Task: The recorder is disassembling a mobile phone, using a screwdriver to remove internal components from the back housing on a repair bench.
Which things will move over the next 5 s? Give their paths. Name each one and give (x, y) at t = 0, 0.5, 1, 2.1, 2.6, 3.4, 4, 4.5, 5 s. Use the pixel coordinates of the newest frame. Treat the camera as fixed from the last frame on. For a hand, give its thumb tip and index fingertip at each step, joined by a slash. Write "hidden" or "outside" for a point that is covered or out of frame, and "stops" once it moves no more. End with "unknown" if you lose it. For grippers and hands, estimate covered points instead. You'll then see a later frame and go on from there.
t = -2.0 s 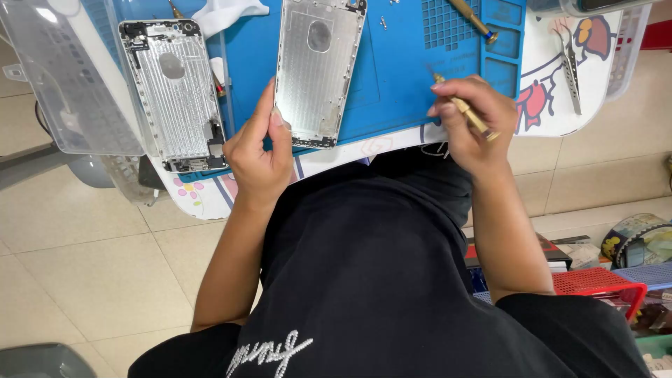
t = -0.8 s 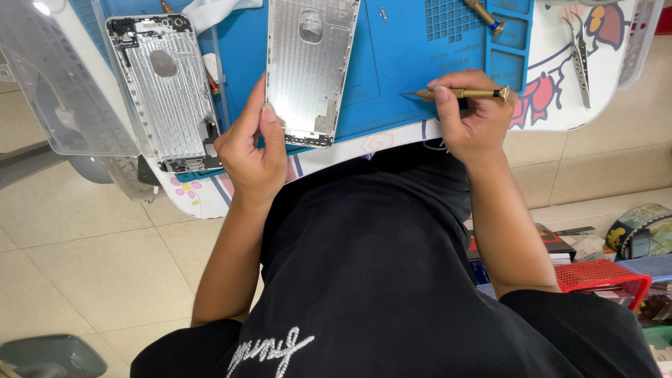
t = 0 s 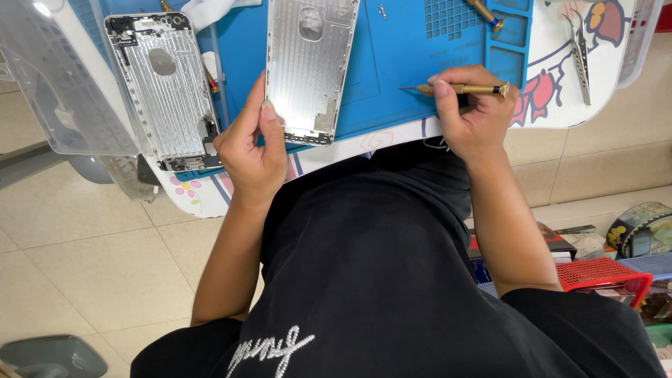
gold precision screwdriver: (460, 89) (445, 114) (446, 121) (449, 105) (479, 93) (468, 86) (468, 83) (462, 100) (443, 117)
right hand: (439, 79)/(439, 81) (426, 112)/(427, 97) (433, 122)/(431, 107) (442, 119)/(443, 109) (480, 86)/(456, 82) (460, 70)/(449, 79) (459, 66)/(449, 76) (445, 98)/(446, 89) (438, 120)/(419, 92)

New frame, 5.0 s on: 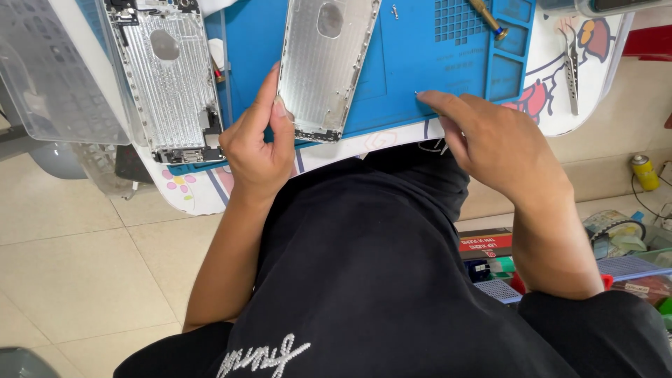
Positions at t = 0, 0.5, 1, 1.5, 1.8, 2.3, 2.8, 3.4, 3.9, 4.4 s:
gold precision screwdriver: (449, 119) (446, 116) (491, 100) (488, 104) (502, 90) (479, 89) (476, 90) (471, 92) (457, 103) (463, 112)
right hand: (444, 122)/(426, 93) (448, 117)/(434, 70) (482, 113)/(472, 101) (532, 157)/(474, 83) (487, 83)/(470, 78) (461, 76)/(454, 79) (458, 78)/(453, 81) (450, 77)/(441, 78) (441, 99)/(442, 87) (455, 111)/(458, 85)

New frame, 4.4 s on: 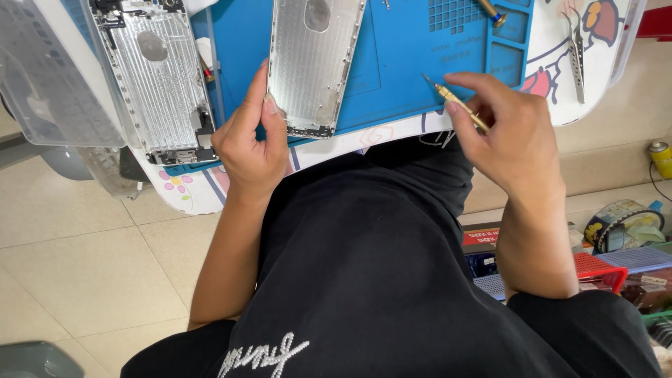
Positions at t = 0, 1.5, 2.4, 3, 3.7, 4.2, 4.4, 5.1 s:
gold precision screwdriver: (460, 106) (521, 64) (481, 74) (479, 74) (481, 70) (462, 70) (445, 55) (438, 46)
right hand: (451, 105)/(454, 78) (505, 61)/(503, 45) (469, 67)/(460, 70) (465, 66)/(455, 73) (473, 61)/(460, 67) (464, 60)/(450, 73) (454, 31)/(436, 56) (444, 21)/(428, 52)

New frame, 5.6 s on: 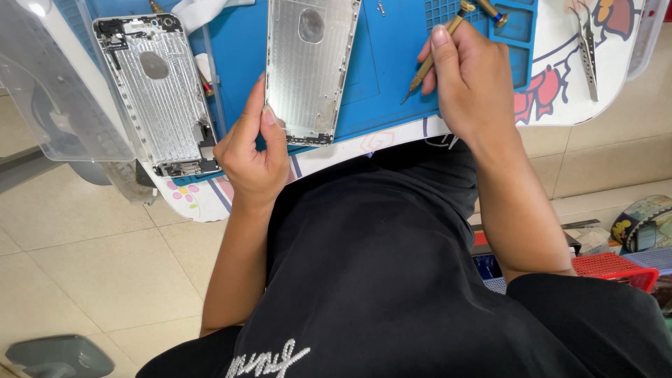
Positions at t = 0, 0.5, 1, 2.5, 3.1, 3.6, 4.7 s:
bare silver phone back housing: (309, 65) (309, 67) (314, 71) (321, 73) (320, 72) (337, 88) (457, 213)
gold precision screwdriver: (436, 51) (439, 52) (444, 115) (426, 150) (427, 151) (461, 158) (481, 306)
left hand: (265, 110)/(258, 77) (266, 110)/(257, 77) (269, 112)/(263, 79) (273, 112)/(267, 78) (273, 111)/(267, 77) (284, 126)/(281, 91) (364, 243)/(377, 202)
right hand: (439, 28)/(426, 58) (441, 23)/(430, 55) (431, 115)/(439, 105) (418, 154)/(402, 119) (417, 155)/(411, 113) (446, 150)/(442, 135) (451, 315)/(471, 287)

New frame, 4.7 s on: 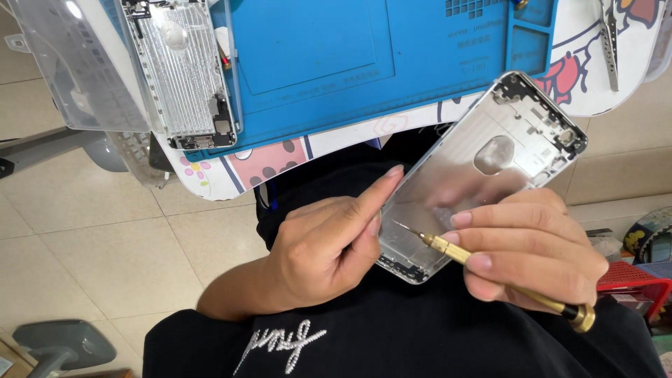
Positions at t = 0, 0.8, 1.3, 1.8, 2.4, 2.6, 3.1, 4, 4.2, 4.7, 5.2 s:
bare silver phone back housing: (470, 181) (476, 181) (473, 180) (469, 180) (467, 179) (466, 178) (472, 179) (313, 81) (306, 74) (312, 75) (322, 74)
gold precision screwdriver: (491, 273) (490, 268) (490, 266) (486, 262) (484, 259) (482, 258) (474, 259) (486, 122) (462, 124) (468, 126) (472, 130)
left hand: (376, 213)/(392, 167) (381, 222)/(398, 176) (378, 221)/(397, 175) (378, 222)/(394, 174) (377, 221)/(392, 175) (376, 220)/(393, 174) (373, 213)/(397, 168) (274, 122)/(266, 84) (271, 116)/(262, 81) (277, 112)/(268, 100) (284, 109)/(275, 97)
right hand: (461, 281)/(482, 256) (460, 277)/(470, 251) (461, 279)/(464, 249) (462, 278)/(468, 246) (461, 279)/(468, 249) (461, 277)/(468, 247) (435, 262)/(458, 237) (479, 120)/(492, 115) (452, 118)/(462, 112) (455, 121)/(468, 113) (458, 126)/(469, 117)

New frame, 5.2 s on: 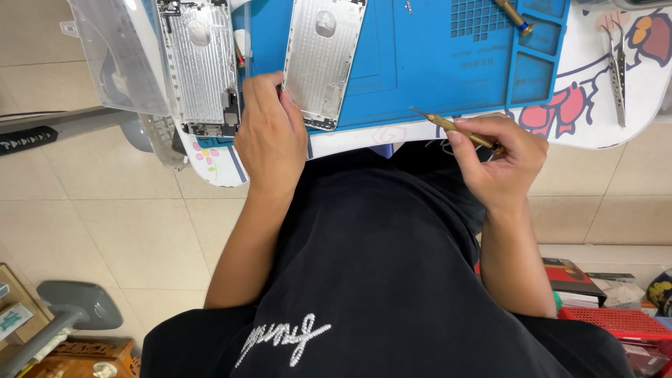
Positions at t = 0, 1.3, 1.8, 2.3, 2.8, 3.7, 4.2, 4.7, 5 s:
bare silver phone back housing: (320, 59) (301, 53) stops
gold precision screwdriver: (466, 133) (454, 231) (454, 237) (452, 236) (461, 244) (468, 245) (468, 243) (470, 240) (471, 235)
left hand: (286, 92)/(279, 79) (391, 236)/(380, 217) (387, 239)/(372, 225) (386, 238)/(367, 223) (388, 250)/(369, 233) (387, 264)/(373, 241) (391, 263)/(374, 238) (389, 257)/(370, 234) (388, 252)/(368, 230)
right hand: (453, 127)/(464, 120) (444, 233)/(450, 222) (443, 238)/(448, 226) (441, 236)/(447, 224) (451, 253)/(453, 237) (484, 267)/(456, 240) (482, 266)/(455, 239) (489, 264)/(460, 236) (495, 256)/(468, 229)

